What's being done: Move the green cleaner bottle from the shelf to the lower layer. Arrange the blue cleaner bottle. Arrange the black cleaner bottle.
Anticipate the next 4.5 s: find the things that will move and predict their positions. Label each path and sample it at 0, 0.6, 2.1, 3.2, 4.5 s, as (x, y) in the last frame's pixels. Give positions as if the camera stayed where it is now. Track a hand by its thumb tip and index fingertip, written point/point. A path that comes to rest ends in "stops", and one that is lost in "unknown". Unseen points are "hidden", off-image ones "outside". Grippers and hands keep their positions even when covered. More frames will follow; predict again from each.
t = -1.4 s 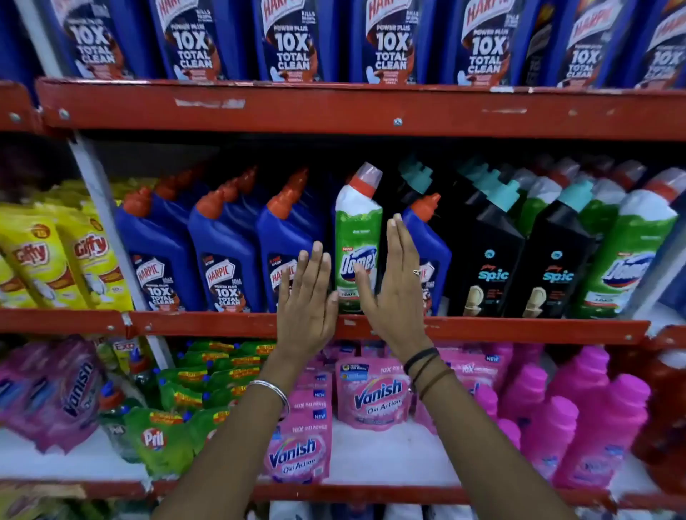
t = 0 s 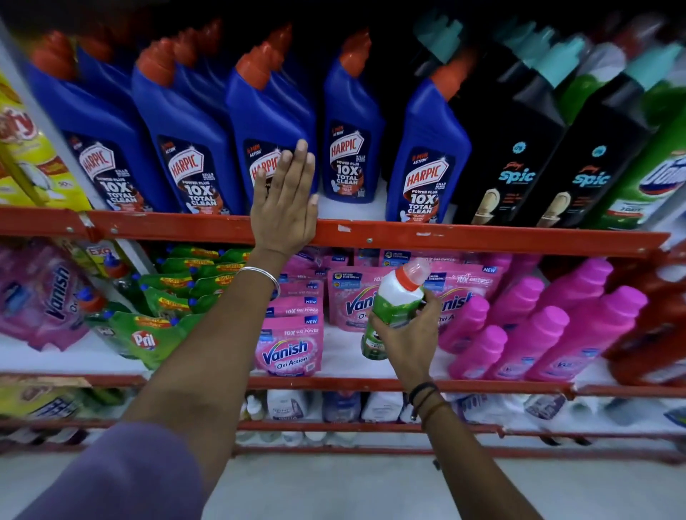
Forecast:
green Domex cleaner bottle: (392, 311) (384, 324) (380, 332) stops
blue Harpic cleaner bottle: (429, 155) (429, 155) (356, 150) stops
black Spic cleaner bottle: (592, 155) (592, 155) (592, 155) (596, 151) (438, 140)
right hand: (367, 314)/(415, 288) (360, 329)/(405, 307) (317, 185)/(390, 159) (547, 175)/(626, 169) (398, 163)/(473, 151)

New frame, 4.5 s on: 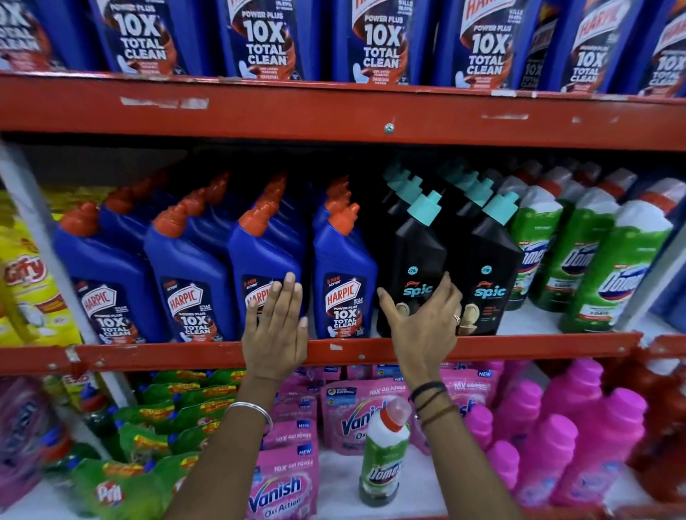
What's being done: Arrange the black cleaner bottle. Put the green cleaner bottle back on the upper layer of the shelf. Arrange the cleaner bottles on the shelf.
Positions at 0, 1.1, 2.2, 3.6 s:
green Domex cleaner bottle: (384, 455) (386, 446) (605, 257) (567, 261)
left hand: (300, 313)/(291, 278) (300, 311)/(289, 279) (301, 313)/(293, 278) (349, 234)/(336, 206)
right hand: (382, 287)/(447, 272) (358, 474)/(397, 452) (554, 272)/(620, 265) (411, 203)/(428, 184)

